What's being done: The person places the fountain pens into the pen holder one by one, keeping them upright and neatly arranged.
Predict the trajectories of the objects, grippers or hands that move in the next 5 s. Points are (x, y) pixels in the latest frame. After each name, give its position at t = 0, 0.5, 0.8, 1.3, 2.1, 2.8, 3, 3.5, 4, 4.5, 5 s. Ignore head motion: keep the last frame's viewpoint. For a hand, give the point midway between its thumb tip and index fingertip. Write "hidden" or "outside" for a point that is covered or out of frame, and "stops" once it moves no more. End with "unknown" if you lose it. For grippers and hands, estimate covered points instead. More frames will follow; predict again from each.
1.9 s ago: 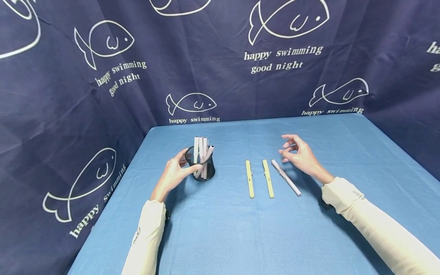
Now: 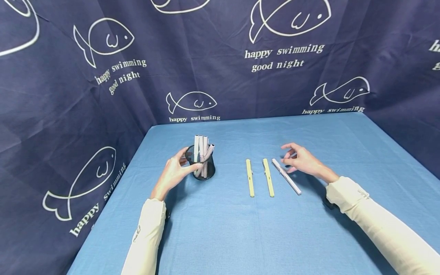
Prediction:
pale lilac fountain pen: (287, 176) (287, 176) (287, 176) (286, 177) (286, 177) (286, 177) (286, 177) (287, 176) (286, 173) (284, 169) (283, 164)
right hand: (286, 154) (285, 157) (284, 158) (284, 160) (282, 164) (282, 165) (282, 165) (283, 163) (284, 160) (283, 155) (284, 150)

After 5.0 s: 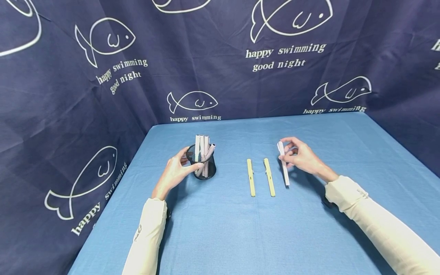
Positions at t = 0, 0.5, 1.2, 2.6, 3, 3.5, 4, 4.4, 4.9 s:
pale lilac fountain pen: (284, 163) (283, 160) (281, 155) (273, 149) (267, 148) (259, 147) (249, 147) (242, 147) (236, 147)
right hand: (285, 150) (284, 146) (284, 141) (277, 136) (272, 135) (263, 134) (253, 133) (248, 133) (240, 132)

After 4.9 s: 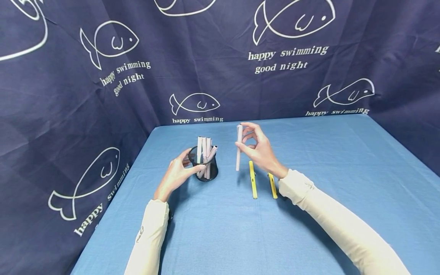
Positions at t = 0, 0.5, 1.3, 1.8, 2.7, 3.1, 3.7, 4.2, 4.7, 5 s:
pale lilac fountain pen: (239, 148) (234, 148) (227, 148) (225, 147) (221, 145) (218, 144) (216, 142) (213, 141) stops
right hand: (243, 134) (238, 134) (231, 134) (229, 133) (226, 131) (223, 130) (221, 127) (220, 126) stops

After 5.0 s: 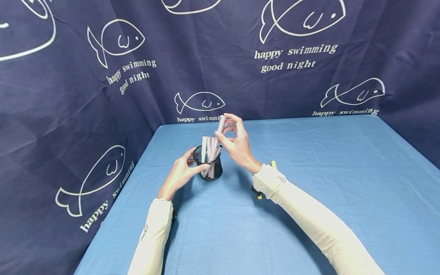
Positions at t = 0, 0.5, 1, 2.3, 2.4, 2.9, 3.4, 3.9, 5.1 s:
right hand: (224, 123) (221, 126) (219, 128) (225, 129) (227, 129) (234, 128) (238, 128) (245, 128) (257, 128)

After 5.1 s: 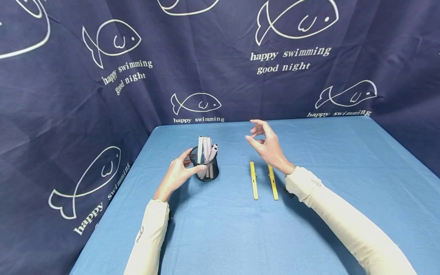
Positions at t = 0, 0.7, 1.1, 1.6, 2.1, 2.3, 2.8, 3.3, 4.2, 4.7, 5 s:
right hand: (253, 129) (261, 130) (264, 131) (267, 135) (271, 137) (271, 137) (274, 140) (274, 141) (276, 145) (276, 148) (276, 150)

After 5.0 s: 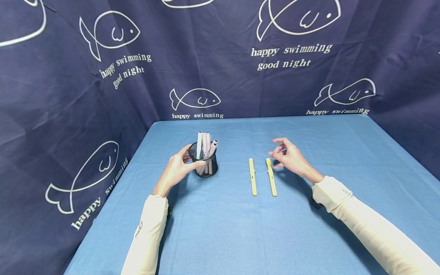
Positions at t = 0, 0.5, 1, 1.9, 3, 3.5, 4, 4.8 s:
right hand: (275, 147) (276, 150) (276, 152) (275, 157) (273, 160) (271, 162) stops

